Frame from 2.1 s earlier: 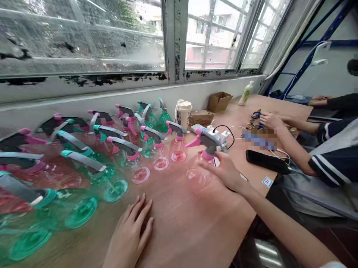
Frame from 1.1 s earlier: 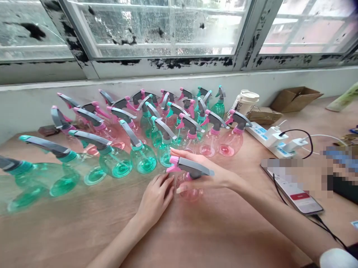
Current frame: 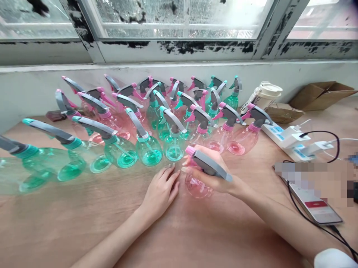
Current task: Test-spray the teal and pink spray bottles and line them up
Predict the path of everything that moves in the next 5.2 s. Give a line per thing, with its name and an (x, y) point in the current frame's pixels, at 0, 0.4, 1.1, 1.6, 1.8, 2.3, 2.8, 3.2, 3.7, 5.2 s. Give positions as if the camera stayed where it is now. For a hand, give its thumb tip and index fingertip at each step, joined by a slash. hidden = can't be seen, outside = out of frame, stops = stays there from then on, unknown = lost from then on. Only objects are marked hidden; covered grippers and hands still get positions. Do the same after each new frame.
right hand: (186, 169)/(189, 168) (187, 171)/(183, 162) (188, 168)/(190, 168) (189, 171)/(183, 159) (190, 171)/(183, 162) (192, 173)/(180, 158) (191, 171)/(181, 160) (190, 171)/(193, 175) (190, 173)/(182, 162) unknown

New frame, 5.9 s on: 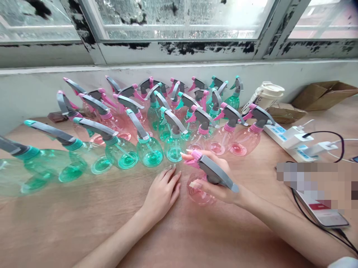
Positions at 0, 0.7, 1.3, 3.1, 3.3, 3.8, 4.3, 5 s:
pink spray bottle: (204, 185) (206, 184) (283, 153) hidden hidden hidden (273, 139) (273, 139)
teal spray bottle: (18, 177) (18, 177) (18, 177) (18, 177) (8, 186) outside (195, 219) (223, 186)
left hand: (177, 183)/(181, 174) (177, 182)/(180, 173) (179, 181)/(180, 171) (25, 185)/outside (27, 179)/outside (7, 247)/outside (205, 244)/(192, 202) (187, 193)/(189, 180)
right hand: (191, 183)/(188, 159) (207, 189)/(211, 181) (292, 150)/(287, 147) (171, 240)/(170, 238) (156, 256)/(153, 264) (160, 250)/(155, 245) outside/(182, 197) (210, 169)/(204, 164)

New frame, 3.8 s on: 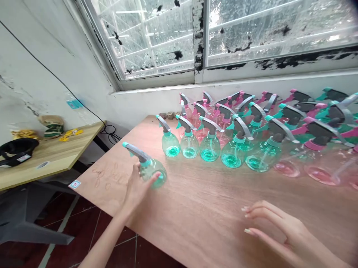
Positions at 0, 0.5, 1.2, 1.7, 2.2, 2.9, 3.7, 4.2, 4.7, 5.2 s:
teal spray bottle: (150, 168) (306, 217) (353, 201) (337, 188) (346, 194) (348, 194) (349, 198) stops
left hand: (158, 171)/(146, 164) (322, 255)/(298, 205) (281, 197)/(281, 186) (276, 200)/(278, 183) stops
right hand: (252, 230)/(247, 222) (321, 242)/(319, 182) (347, 175)/(338, 167) (329, 169)/(323, 158) (340, 170)/(333, 167) (341, 175)/(327, 167) (344, 180)/(326, 162) (345, 175)/(340, 177) (342, 179)/(329, 150) (340, 177)/(330, 166)

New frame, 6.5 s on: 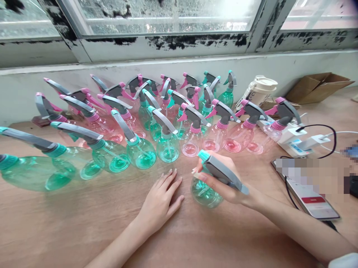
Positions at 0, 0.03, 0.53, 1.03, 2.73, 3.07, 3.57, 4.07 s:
teal spray bottle: (208, 186) (208, 186) (209, 186) (208, 187) outside outside (20, 178) (23, 176)
teal spray bottle: (34, 172) (34, 172) (34, 172) (34, 172) (37, 182) (24, 204) (80, 238) (168, 225)
left hand: (181, 196)/(183, 179) (181, 196)/(183, 179) (181, 195)/(183, 180) (181, 196)/(183, 179) outside outside (3, 193)/outside (104, 235)/(105, 212)
right hand: (197, 175)/(199, 175) (198, 175)/(200, 176) (200, 178)/(192, 163) (199, 177)/(192, 162) outside/(10, 168) outside/(11, 192) (82, 241)/(91, 220) (171, 229)/(172, 203)

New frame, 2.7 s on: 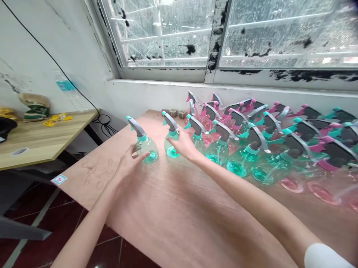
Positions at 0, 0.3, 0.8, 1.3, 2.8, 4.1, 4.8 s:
teal spray bottle: (145, 146) (151, 141) (159, 136) (163, 134) stops
teal spray bottle: (173, 141) (171, 151) (224, 191) (334, 232) outside outside outside
left hand: (149, 151)/(144, 144) (154, 147)/(150, 138) (162, 140)/(155, 131) (218, 200)/(215, 184) (293, 221)/(292, 201) stops
right hand: (167, 137)/(170, 129) (165, 150)/(170, 141) (220, 193)/(224, 184) (316, 238)/(316, 214) outside outside outside

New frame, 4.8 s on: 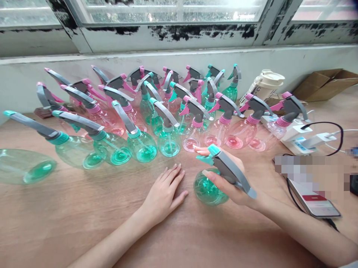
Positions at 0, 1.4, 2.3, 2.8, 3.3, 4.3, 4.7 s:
teal spray bottle: (213, 183) (212, 181) (213, 183) (213, 183) (214, 183) (193, 196) (122, 238)
left hand: (186, 191)/(186, 172) (187, 192)/(187, 173) (186, 192)/(186, 174) (186, 193)/(185, 174) (185, 191)/(185, 173) (196, 222)/(186, 178) (151, 247)/(131, 204)
right hand: (205, 175)/(198, 155) (206, 171)/(200, 157) (206, 173)/(199, 160) (206, 174)/(199, 155) (206, 172)/(206, 171) (182, 195)/(175, 168) (77, 245)/(84, 208)

